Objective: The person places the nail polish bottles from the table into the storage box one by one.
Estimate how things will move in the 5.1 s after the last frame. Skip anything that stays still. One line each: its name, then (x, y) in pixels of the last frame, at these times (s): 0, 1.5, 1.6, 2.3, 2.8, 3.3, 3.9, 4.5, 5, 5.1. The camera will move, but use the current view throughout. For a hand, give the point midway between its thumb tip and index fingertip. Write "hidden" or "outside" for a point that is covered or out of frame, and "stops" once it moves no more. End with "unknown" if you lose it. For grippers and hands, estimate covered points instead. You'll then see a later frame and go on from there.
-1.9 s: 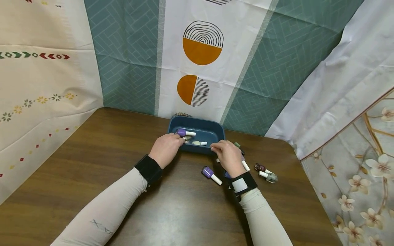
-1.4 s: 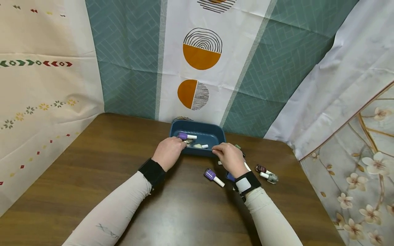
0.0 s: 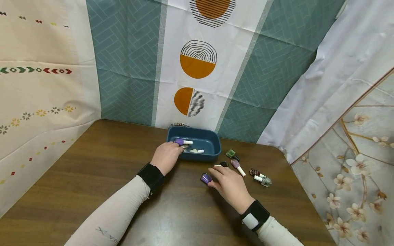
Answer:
purple nail polish bottle with white cap: (208, 180) (208, 180) (208, 180) (207, 181) (208, 181) (210, 174) (210, 157) (209, 145) (205, 142) (204, 143)
right hand: (207, 177) (211, 186) (211, 186) (211, 186) (212, 185) (213, 178) (214, 162) (212, 149) (208, 147) (207, 147)

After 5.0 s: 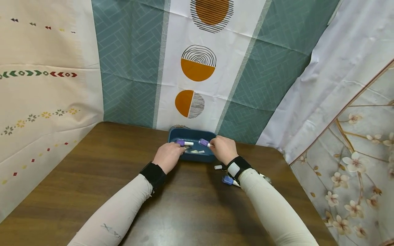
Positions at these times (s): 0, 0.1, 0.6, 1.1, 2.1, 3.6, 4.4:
purple nail polish bottle with white cap: (206, 143) (205, 143) (203, 145) (200, 147) stops

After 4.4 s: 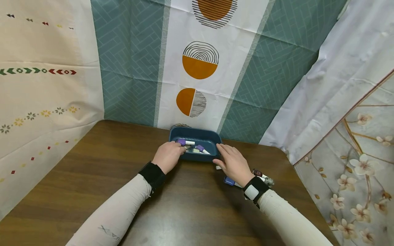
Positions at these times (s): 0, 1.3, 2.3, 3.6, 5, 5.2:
blue nail polish bottle with white cap: (232, 182) (232, 182) (232, 181) (232, 181) (229, 170) (228, 167)
right hand: (214, 153) (231, 177) (234, 184) (234, 185) (230, 173) (230, 171)

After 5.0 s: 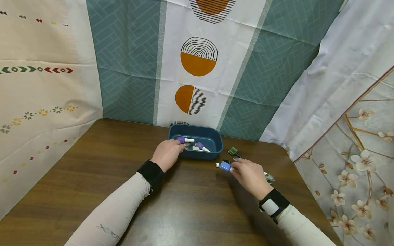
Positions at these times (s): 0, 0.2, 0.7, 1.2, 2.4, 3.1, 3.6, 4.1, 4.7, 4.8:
blue nail polish bottle with white cap: (228, 167) (227, 165) (223, 156) (219, 148) (208, 139) (207, 141) stops
right hand: (229, 171) (229, 169) (225, 160) (220, 152) (212, 145) stops

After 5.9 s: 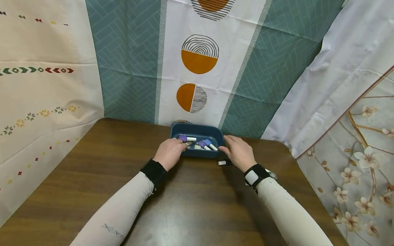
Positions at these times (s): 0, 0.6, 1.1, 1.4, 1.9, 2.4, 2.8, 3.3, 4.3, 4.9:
right hand: (220, 142) (226, 153) (225, 160) (224, 162) (224, 162) (224, 162) (224, 162) (225, 163) (226, 164) (226, 159)

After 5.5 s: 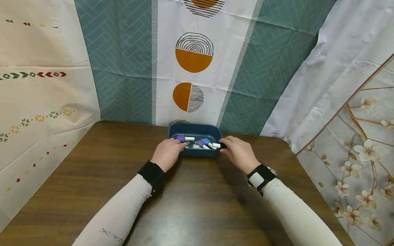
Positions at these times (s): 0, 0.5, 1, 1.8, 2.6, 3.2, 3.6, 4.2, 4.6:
black nail polish bottle with white cap: (220, 146) (211, 140) (207, 140) (206, 143) (207, 143) (208, 144) (209, 147) stops
right hand: (218, 147) (209, 142) (206, 142) (204, 144) (205, 146) (204, 144) (208, 138) (222, 139) (229, 145)

